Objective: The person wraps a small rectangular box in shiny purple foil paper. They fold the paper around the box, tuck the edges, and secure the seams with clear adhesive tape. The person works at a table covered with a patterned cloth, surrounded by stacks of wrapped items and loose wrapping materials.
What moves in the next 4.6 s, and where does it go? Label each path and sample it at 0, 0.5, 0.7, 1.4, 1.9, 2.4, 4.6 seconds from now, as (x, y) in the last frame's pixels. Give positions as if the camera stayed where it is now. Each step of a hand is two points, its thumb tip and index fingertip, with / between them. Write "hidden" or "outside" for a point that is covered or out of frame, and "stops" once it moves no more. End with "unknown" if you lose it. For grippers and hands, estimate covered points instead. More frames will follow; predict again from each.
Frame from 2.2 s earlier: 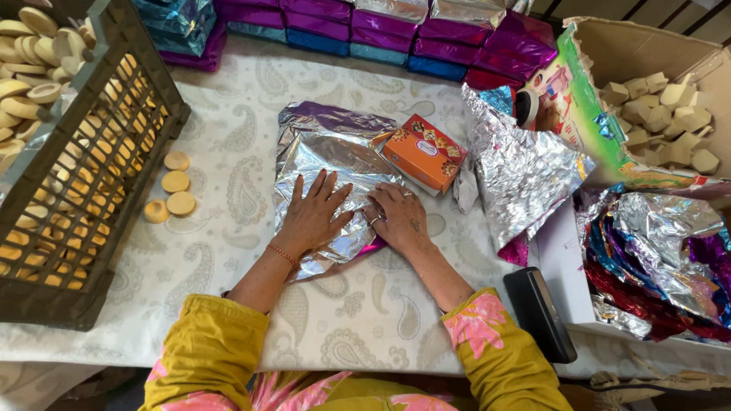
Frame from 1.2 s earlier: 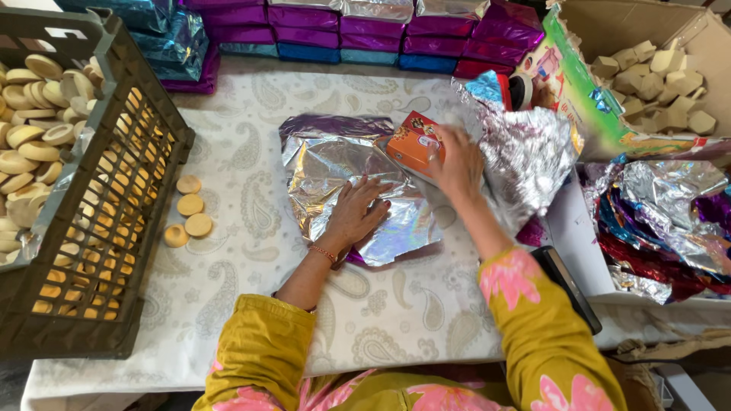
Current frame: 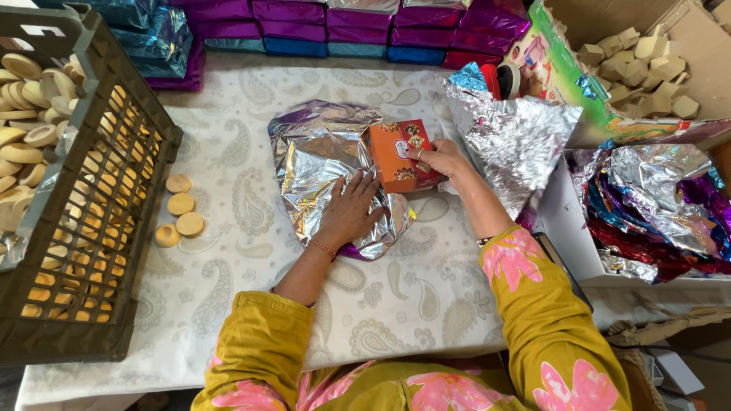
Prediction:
small orange and white box: (405, 156) (407, 156) (412, 159) (402, 138) (370, 140) (370, 166) (387, 164)
purple and silver foil wrapping sheet: (337, 177) (334, 180) (335, 179) (369, 196) (372, 195) (380, 200) (380, 200)
left hand: (383, 211)/(377, 174) (384, 212)/(380, 179) (383, 212)/(379, 177) (389, 205)/(387, 191) (329, 165)/(328, 154) (339, 172)/(327, 154) (356, 175)/(349, 154)
right hand: (411, 154)/(418, 156) (418, 151)/(423, 148) (424, 156)/(420, 157) (412, 140)/(414, 130) (387, 160)/(381, 121) (386, 192)/(358, 171) unknown

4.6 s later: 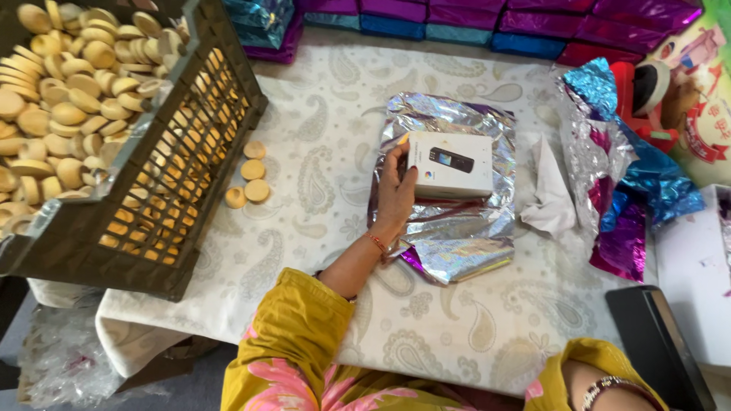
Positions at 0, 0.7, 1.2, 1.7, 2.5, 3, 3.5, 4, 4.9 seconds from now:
small orange and white box: (450, 166) (441, 168) (446, 168) (480, 189) (480, 189) (462, 179) (453, 174) (447, 171) (443, 175)
purple and silver foil wrapping sheet: (445, 203) (445, 203) (445, 203) (428, 210) (443, 173) (437, 161) (436, 165) (431, 180) (432, 197)
left hand: (414, 170)/(411, 147) (405, 172)/(401, 148) (401, 166)/(390, 139) (419, 291)/(427, 265) (425, 144)/(428, 143) (427, 139)/(427, 130) (424, 157)/(418, 146) (431, 204)/(429, 190) (432, 271)/(432, 265)

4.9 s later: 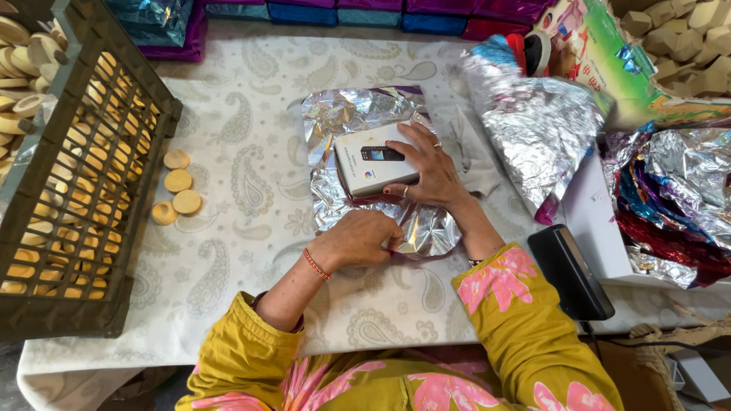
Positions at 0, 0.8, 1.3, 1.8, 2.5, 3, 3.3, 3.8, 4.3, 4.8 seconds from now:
small orange and white box: (377, 160) (370, 163) (368, 170) (372, 174) (380, 172) (428, 153) stops
purple and silver foil wrapping sheet: (375, 183) (373, 185) (378, 200) (379, 204) (376, 198) (379, 150) (383, 154) (370, 153) (379, 157) (384, 153)
left hand: (386, 254)/(385, 249) (396, 244)/(389, 239) (337, 154)/(335, 139) (342, 154)/(336, 140) (407, 277)/(406, 250) (388, 210)/(386, 206) (384, 151)/(380, 153) (378, 139)/(373, 139) (380, 144)/(376, 142) (389, 154)/(378, 144)
right hand: (385, 192)/(389, 144) (383, 189)/(387, 145) (364, 172)/(367, 127) (366, 177)/(375, 133) (434, 156)/(425, 150) (473, 140)/(452, 139) (481, 154)/(460, 138) (390, 236)/(399, 194) (429, 161)/(431, 155) (447, 145)/(453, 150)

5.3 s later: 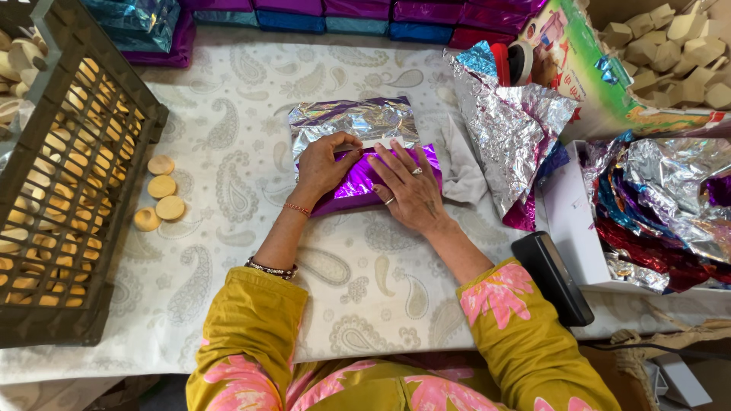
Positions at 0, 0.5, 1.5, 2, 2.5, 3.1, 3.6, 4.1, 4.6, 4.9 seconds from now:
purple and silver foil wrapping sheet: (359, 160) (361, 159) (360, 157) (364, 173) (370, 175) (372, 173) (369, 174) (363, 176) stops
left hand: (361, 153)/(357, 146) (340, 111)/(341, 99) (363, 122)/(359, 117) (369, 173)/(370, 167) (362, 204)/(368, 170) (363, 201)/(371, 176) (363, 199)/(371, 179) (364, 201)/(366, 188) (261, 169)/(271, 143) (298, 172)/(308, 152)
right hand: (374, 187)/(371, 159) (377, 186)/(369, 163) (378, 188)/(368, 165) (376, 191)/(373, 171) (388, 179)/(399, 157) (423, 167)/(416, 167) (431, 164)/(423, 157) (382, 201)/(377, 176) stops

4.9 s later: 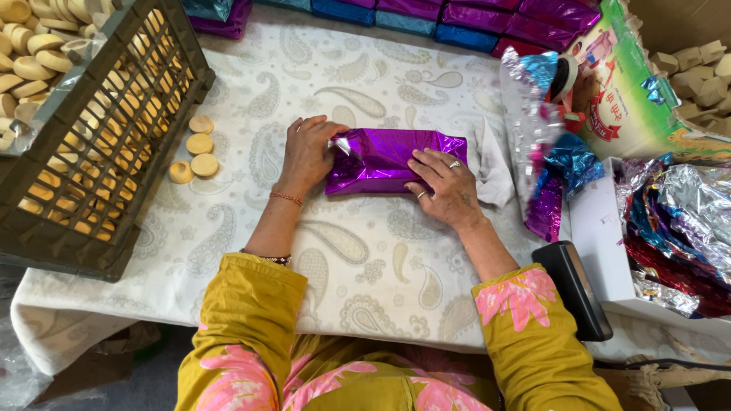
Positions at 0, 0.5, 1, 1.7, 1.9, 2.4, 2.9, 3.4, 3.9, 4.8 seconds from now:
crumpled silver and magenta foil sheet: (529, 148) (529, 148) (529, 148) (529, 148) (529, 148) (529, 148) (529, 148) (529, 148) (490, 156) (511, 163)
left hand: (331, 149)/(344, 131) (377, 152)/(378, 125) (387, 187)/(392, 167) (392, 183)/(397, 157) (391, 181)/(395, 162) (392, 180)/(395, 165) stops
right hand: (408, 187)/(409, 164) (409, 188)/(411, 166) (414, 181)/(419, 162) (420, 178)/(418, 163) (419, 177)/(418, 164) (482, 154)/(480, 143) (658, 205)/(658, 197) (641, 125)/(674, 108) (469, 159)/(473, 139) (422, 163)/(427, 131)

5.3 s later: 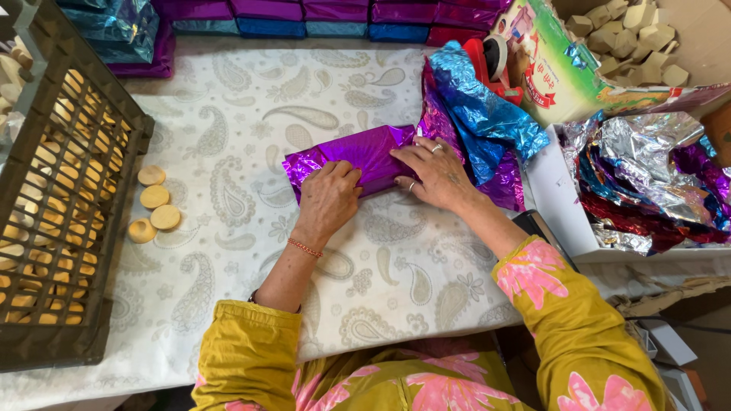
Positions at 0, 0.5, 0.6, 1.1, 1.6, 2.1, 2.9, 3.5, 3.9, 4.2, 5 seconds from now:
crumpled silver and magenta foil sheet: (471, 154) (479, 105) (485, 108) (486, 110) (473, 132) stops
piece of clear adhesive tape: hidden hidden hidden hidden hidden (510, 76) (509, 91) (507, 94) (508, 95) (509, 94) (411, 125)
right hand: (398, 183)/(393, 150) (501, 71)/(497, 70) (519, 69)/(520, 67) (508, 87)/(513, 89) (505, 84)/(507, 88) (511, 81)/(512, 79) (511, 101)/(512, 100) (509, 103)/(512, 102) (511, 104)/(511, 103) (513, 103)/(513, 105) (417, 127)/(414, 121)

